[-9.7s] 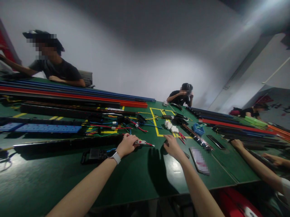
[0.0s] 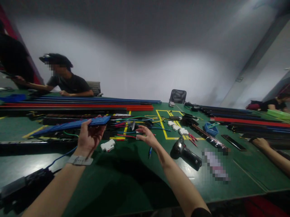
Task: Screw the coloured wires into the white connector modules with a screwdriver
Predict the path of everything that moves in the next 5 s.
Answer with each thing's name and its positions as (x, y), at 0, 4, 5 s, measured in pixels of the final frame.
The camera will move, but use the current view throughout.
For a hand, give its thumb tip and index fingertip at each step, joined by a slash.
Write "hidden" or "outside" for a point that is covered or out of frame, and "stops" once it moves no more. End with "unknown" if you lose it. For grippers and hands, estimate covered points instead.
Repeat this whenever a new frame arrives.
white connector module: (139, 137) (154, 143) (155, 144)
blue socket strip with wires: (84, 123) (113, 139) (112, 139)
left hand: (92, 120)/(96, 118) (146, 147)/(146, 149) (151, 147)/(149, 147)
right hand: (137, 136)/(138, 125) (152, 146)/(154, 141) unknown

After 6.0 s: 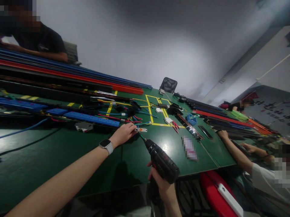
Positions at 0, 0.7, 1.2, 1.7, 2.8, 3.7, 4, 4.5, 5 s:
black cordless screwdriver: (162, 162) (153, 153) (148, 149) stops

